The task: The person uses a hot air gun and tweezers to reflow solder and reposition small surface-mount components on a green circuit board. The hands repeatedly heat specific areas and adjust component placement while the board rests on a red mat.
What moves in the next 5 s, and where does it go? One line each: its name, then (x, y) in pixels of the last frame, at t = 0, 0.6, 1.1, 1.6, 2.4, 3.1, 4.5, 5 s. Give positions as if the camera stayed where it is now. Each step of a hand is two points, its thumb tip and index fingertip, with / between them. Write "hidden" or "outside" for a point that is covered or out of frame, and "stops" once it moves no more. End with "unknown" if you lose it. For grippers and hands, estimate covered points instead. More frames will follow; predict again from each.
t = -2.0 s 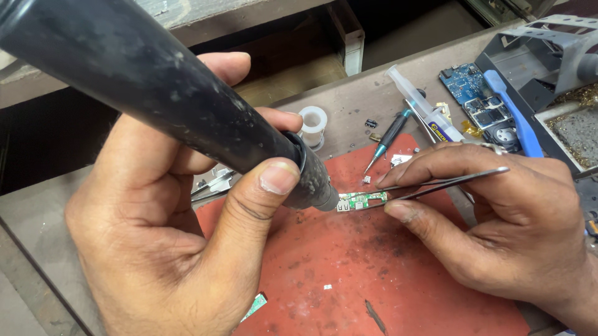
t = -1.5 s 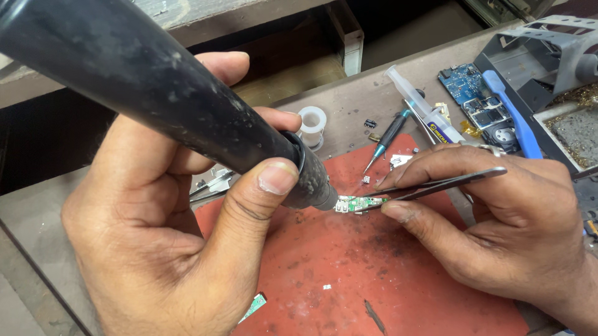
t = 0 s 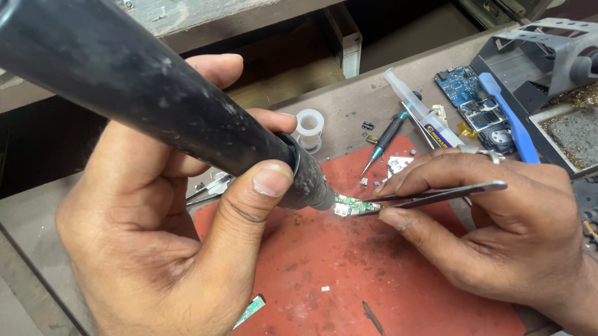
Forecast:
dark metal tweezers: (432, 197) (453, 179) (460, 171) (456, 194) (442, 189) (435, 200) (445, 186) (453, 169)
right hand: (390, 212)/(403, 179) (418, 192)/(423, 177) (419, 186)/(421, 165) (413, 206)/(413, 185) (407, 209)/(406, 175) (402, 215)/(403, 187) (412, 202)/(410, 178) (422, 183)/(422, 168)

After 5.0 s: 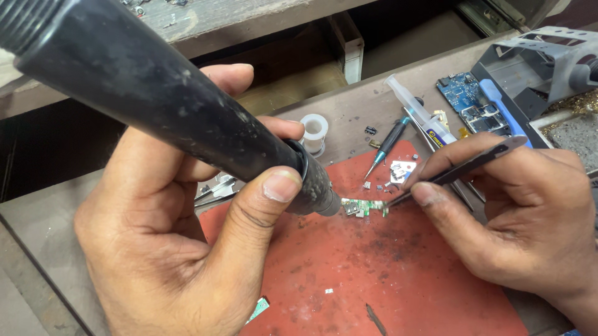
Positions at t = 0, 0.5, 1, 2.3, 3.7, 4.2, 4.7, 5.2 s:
dark metal tweezers: (453, 174) (451, 189) (434, 201) stops
right hand: (423, 187)/(424, 173) (419, 201)/(412, 172) (412, 211)/(407, 183) (416, 208)/(416, 188) (414, 209)/(412, 190) (415, 211)/(411, 187) (417, 210)/(412, 191) (416, 210)/(413, 193)

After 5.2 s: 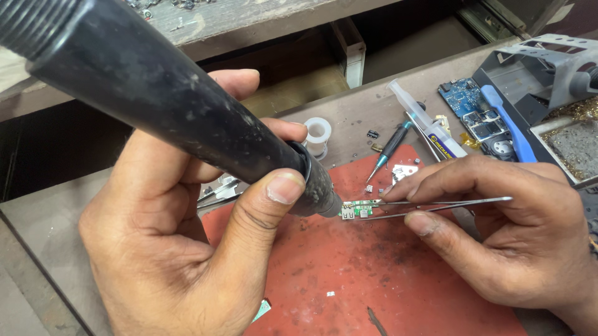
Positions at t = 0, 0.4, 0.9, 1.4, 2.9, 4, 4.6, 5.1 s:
black hot air gun: (181, 105) (183, 107) (185, 106) (190, 109) (202, 112) (276, 109) (271, 105) (273, 99)
dark metal tweezers: (434, 205) (437, 207) (472, 188) (453, 181) (439, 201) (465, 174) (462, 177) (457, 178)
left hand: (289, 162)/(241, 81) (294, 163)/(245, 82) (297, 167)/(246, 80) (297, 171)/(248, 84) (312, 180)/(263, 94) (368, 207)/(327, 134) (366, 200)/(318, 117) (368, 199)/(327, 128)
right hand: (419, 213)/(417, 196) (421, 214)/(419, 200) (447, 193)/(453, 176) (438, 191)/(438, 161) (409, 208)/(412, 185) (427, 187)/(428, 163) (422, 186)/(423, 164) (420, 187)/(417, 163)

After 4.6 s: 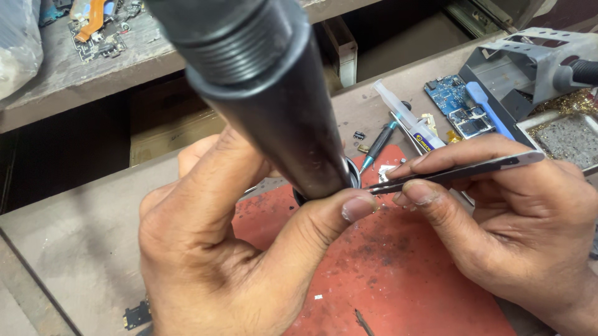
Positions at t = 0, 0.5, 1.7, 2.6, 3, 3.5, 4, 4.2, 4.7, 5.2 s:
black hot air gun: (271, 107) (272, 101) (259, 100) (261, 107) (278, 132) (285, 136) (292, 137) (285, 133) (284, 131) (278, 129)
dark metal tweezers: (455, 174) (450, 175) (450, 174) (449, 179) (450, 174) (448, 174) (451, 171) (448, 174) (429, 184) (428, 184)
left hand: (367, 200)/(319, 118) (370, 198)/(327, 129) (351, 190)/(313, 120) (345, 192)/(267, 72) (338, 181)/(267, 71) (345, 185)/(266, 76) (354, 190)/(265, 76) (345, 187)/(263, 81) (344, 188)/(270, 75) (344, 187)/(263, 75)
right hand: (416, 183)/(417, 162) (415, 184)/(411, 161) (415, 185)/(413, 164) (418, 187)/(417, 165) (419, 183)/(424, 160) (418, 184)/(421, 161) (417, 184)/(422, 160) (414, 184)/(416, 162) (402, 195)/(399, 177) (402, 197)/(399, 177)

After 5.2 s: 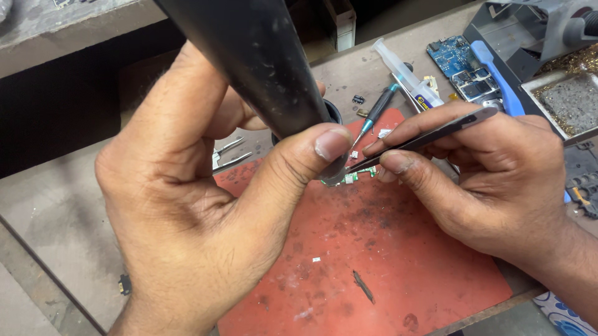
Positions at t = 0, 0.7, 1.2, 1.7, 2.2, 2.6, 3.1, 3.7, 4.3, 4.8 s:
black hot air gun: (260, 63) (258, 63) (257, 63) (256, 61) (266, 60) (288, 58) (296, 59) stops
dark metal tweezers: (422, 141) (420, 148) (418, 151) (419, 149) (450, 123) (466, 108) (466, 108) (464, 109) stops
left hand: (331, 130)/(242, 1) (334, 128)/outside (328, 126)/outside (328, 126)/outside (335, 133)/(248, 3) (362, 134)/(275, 19) (360, 139)/(284, 27) (366, 140)/(289, 25) (369, 139)/(291, 23) (370, 143)/(294, 12)
right hand: (396, 156)/(393, 135) (392, 160)/(388, 142) (391, 163)/(385, 142) (391, 161)/(385, 141) (416, 134)/(418, 116) (430, 121)/(435, 101) (429, 120)/(434, 101) (426, 123)/(431, 103) stops

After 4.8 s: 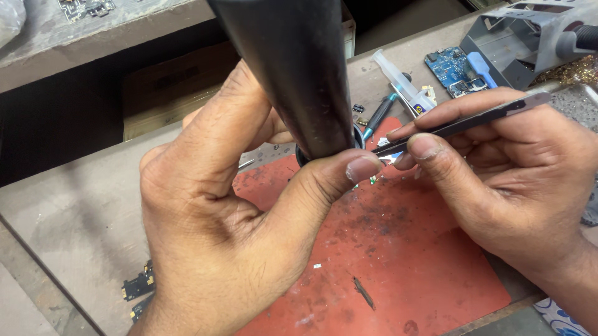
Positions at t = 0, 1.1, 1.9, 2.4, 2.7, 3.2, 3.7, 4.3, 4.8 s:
black hot air gun: (301, 75) (266, 71) (256, 72) (256, 72) (258, 72) (257, 70) (277, 72) (272, 70) (277, 70)
dark metal tweezers: (459, 125) (416, 159) (415, 156) (414, 158) (413, 160) (449, 134) (451, 131) (432, 148) (430, 151)
left hand: (370, 159)/(298, 34) (339, 135)/(259, 2) (327, 142)/(246, 21) (323, 145)/(245, 34) (328, 141)/(247, 30) (332, 146)/(252, 24) (357, 156)/(285, 35) (355, 155)/(277, 31) (357, 156)/(285, 35)
right hand: (425, 136)/(426, 117) (393, 173)/(388, 149) (391, 168)/(387, 145) (390, 170)/(387, 149) (390, 172)/(389, 155) (423, 143)/(422, 126) (424, 145)/(423, 131) (411, 158)/(407, 147) (405, 161)/(407, 148)

